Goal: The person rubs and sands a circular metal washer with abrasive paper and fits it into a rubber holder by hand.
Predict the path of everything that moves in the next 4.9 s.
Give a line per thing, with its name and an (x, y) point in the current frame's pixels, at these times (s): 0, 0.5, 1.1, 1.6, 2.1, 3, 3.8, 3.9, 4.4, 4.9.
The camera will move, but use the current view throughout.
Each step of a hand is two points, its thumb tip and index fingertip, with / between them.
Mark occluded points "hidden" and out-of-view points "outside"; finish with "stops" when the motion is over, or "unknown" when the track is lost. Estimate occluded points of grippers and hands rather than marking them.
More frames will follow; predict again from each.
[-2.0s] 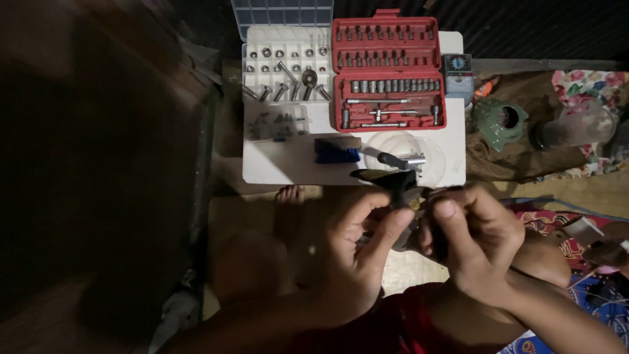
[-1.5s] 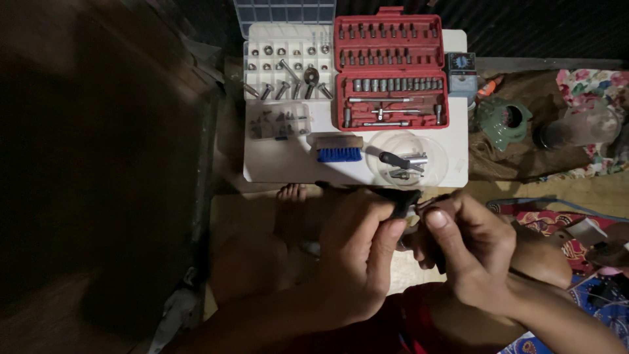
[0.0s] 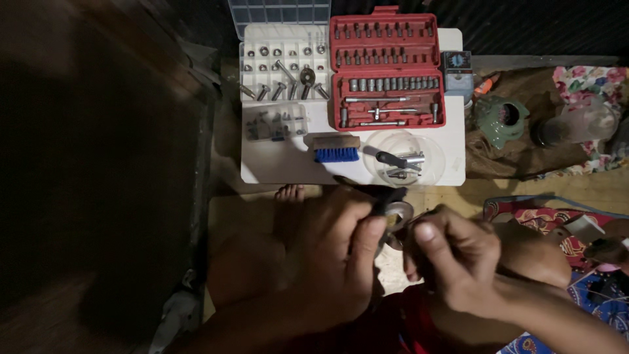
round metal washer: (397, 215) (411, 225) (408, 227) (401, 221) (409, 226) (404, 220) (400, 217) (401, 210) (401, 215) (404, 217)
black rubbery cloth piece: (384, 198) (399, 205) (397, 207) (391, 202) (390, 208) (389, 202) (387, 202) (385, 197) (388, 198) (391, 199)
folded brown abrasive paper strip: (410, 229) (432, 211) (430, 215) (410, 233) (439, 230) (410, 232) (404, 237) (407, 231) (421, 221) (424, 223)
right hand: (431, 222)/(423, 243) (440, 219)/(428, 238) (437, 222)/(425, 242) (426, 226)/(420, 247) (457, 224)/(438, 247) (413, 240)/(421, 257) (420, 232)/(423, 248) (414, 239)/(419, 253) (423, 233)/(420, 248) (436, 223)/(429, 240)

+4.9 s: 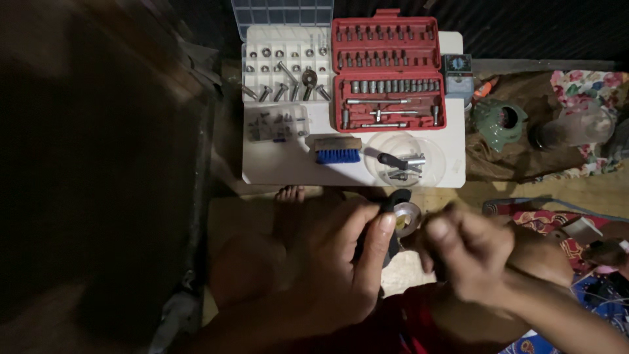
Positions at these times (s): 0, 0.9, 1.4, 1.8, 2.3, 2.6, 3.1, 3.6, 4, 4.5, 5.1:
round metal washer: (406, 218) (401, 215) (408, 228) (402, 223) (403, 231) (401, 239) (398, 245) (402, 249) (396, 242) (402, 246) (404, 247)
black rubbery cloth piece: (393, 201) (389, 198) (396, 206) (392, 203) (401, 215) (402, 221) (401, 223) (404, 228) (398, 222) (403, 227) (397, 222)
folded brown abrasive paper strip: (426, 225) (412, 227) (437, 214) (421, 232) (415, 234) (415, 233) (423, 229) (420, 233) (414, 236) (424, 232) (441, 220)
left hand: (388, 220)/(391, 219) (384, 217)/(386, 222) (385, 222)/(386, 222) (384, 222)/(383, 223) (391, 228)/(390, 229) (391, 231)/(388, 232) (389, 233)/(388, 234) (393, 241)/(391, 238) (388, 237)/(385, 236) stops
right hand: (437, 225)/(430, 242) (422, 232)/(418, 249) (438, 218)/(431, 237) (441, 231)/(429, 251) (432, 231)/(430, 257) (426, 230)/(427, 256) (423, 232)/(426, 254) (420, 232)/(430, 251) (418, 237)/(427, 249) (422, 234)/(429, 249) (462, 213)/(451, 229)

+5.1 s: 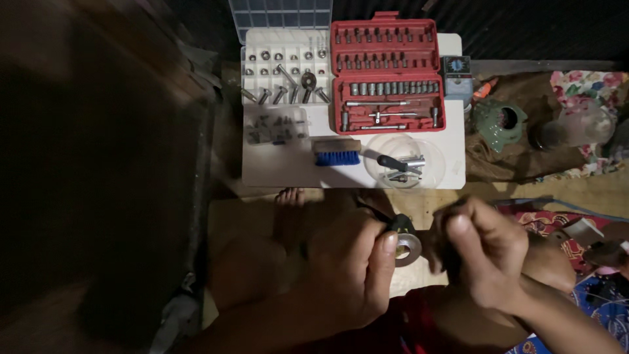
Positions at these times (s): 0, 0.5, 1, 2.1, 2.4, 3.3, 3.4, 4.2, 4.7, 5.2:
round metal washer: (406, 249) (405, 246) (417, 233) (426, 216) (423, 219) hidden hidden hidden hidden hidden
black rubbery cloth piece: (399, 224) (402, 226) (402, 228) (409, 227) (406, 219) (410, 233) (409, 230) (403, 226) (414, 235) (403, 231)
folded brown abrasive paper strip: (443, 221) (419, 244) (437, 233) (443, 223) (430, 224) (432, 217) (431, 216) (428, 220) (439, 216) (431, 221)
left hand: (391, 238)/(387, 241) (395, 238)/(390, 237) (404, 235)/(405, 235) (402, 234)/(404, 221) (389, 229)/(389, 214) (392, 235)/(391, 222) (392, 234)/(392, 224) (389, 233)/(389, 223) (397, 236)/(396, 226) (386, 233)/(386, 224)
right hand: (464, 215)/(453, 231) (428, 246)/(428, 262) (446, 231)/(438, 250) (459, 226)/(448, 234) (436, 226)/(436, 241) (430, 223)/(439, 244) (431, 221)/(440, 244) (430, 225)/(433, 249) stops

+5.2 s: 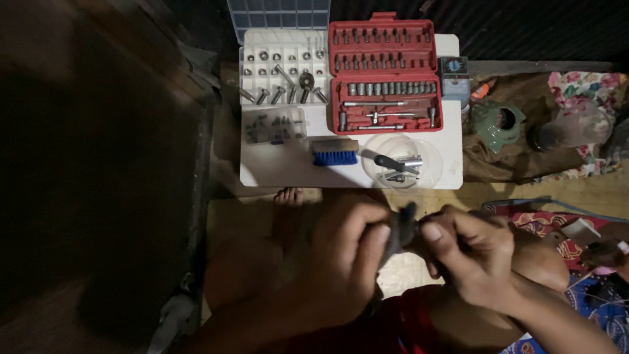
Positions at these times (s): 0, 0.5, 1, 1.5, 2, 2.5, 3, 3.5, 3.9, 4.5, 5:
round metal washer: hidden hidden (402, 207) (405, 194) (431, 209) (435, 218) (438, 227) (443, 237) (440, 221) hidden hidden
black rubbery cloth piece: (401, 229) (408, 229) (382, 219) (388, 210) (411, 216) (410, 232) (428, 254) (421, 234) (415, 231) (414, 264) (419, 215)
folded brown abrasive paper strip: (429, 219) (443, 175) (424, 175) (414, 159) (422, 162) stops
left hand: (385, 232)/(384, 223) (390, 229)/(385, 221) (368, 206)/(382, 203) (378, 206)/(385, 198) (398, 219)/(399, 212) (404, 240)/(398, 232) (422, 255)/(415, 242) (413, 232)/(406, 232) (406, 225)/(403, 224) (413, 257)/(410, 250) (410, 219)/(401, 222)
right hand: (432, 225)/(435, 247) (444, 185)/(445, 175) (433, 184)/(433, 178) (446, 151)/(430, 145) (436, 222)/(439, 226) (440, 263)/(430, 252) (450, 274)/(435, 257) (447, 244)/(446, 248) (451, 229)/(456, 244) (454, 278)/(419, 263) (436, 233)/(436, 238)

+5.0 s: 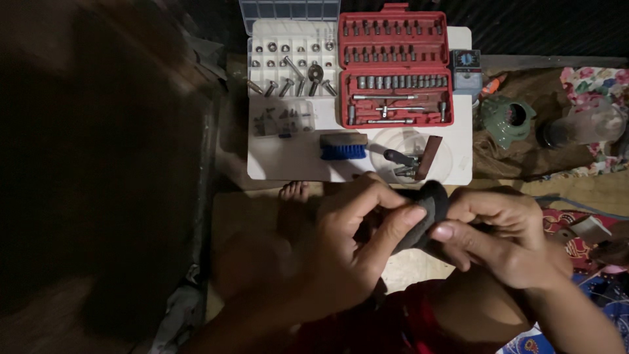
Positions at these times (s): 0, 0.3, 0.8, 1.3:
black rubbery cloth piece: (425, 211) (426, 205) (416, 210) (392, 215)
left hand: (415, 215)/(406, 218) (412, 211)/(402, 215) (420, 226)/(414, 215) (386, 203)/(379, 200)
right hand: (441, 229)/(441, 235) (442, 224)/(442, 231) (454, 218)/(451, 226) (424, 242)/(422, 245)

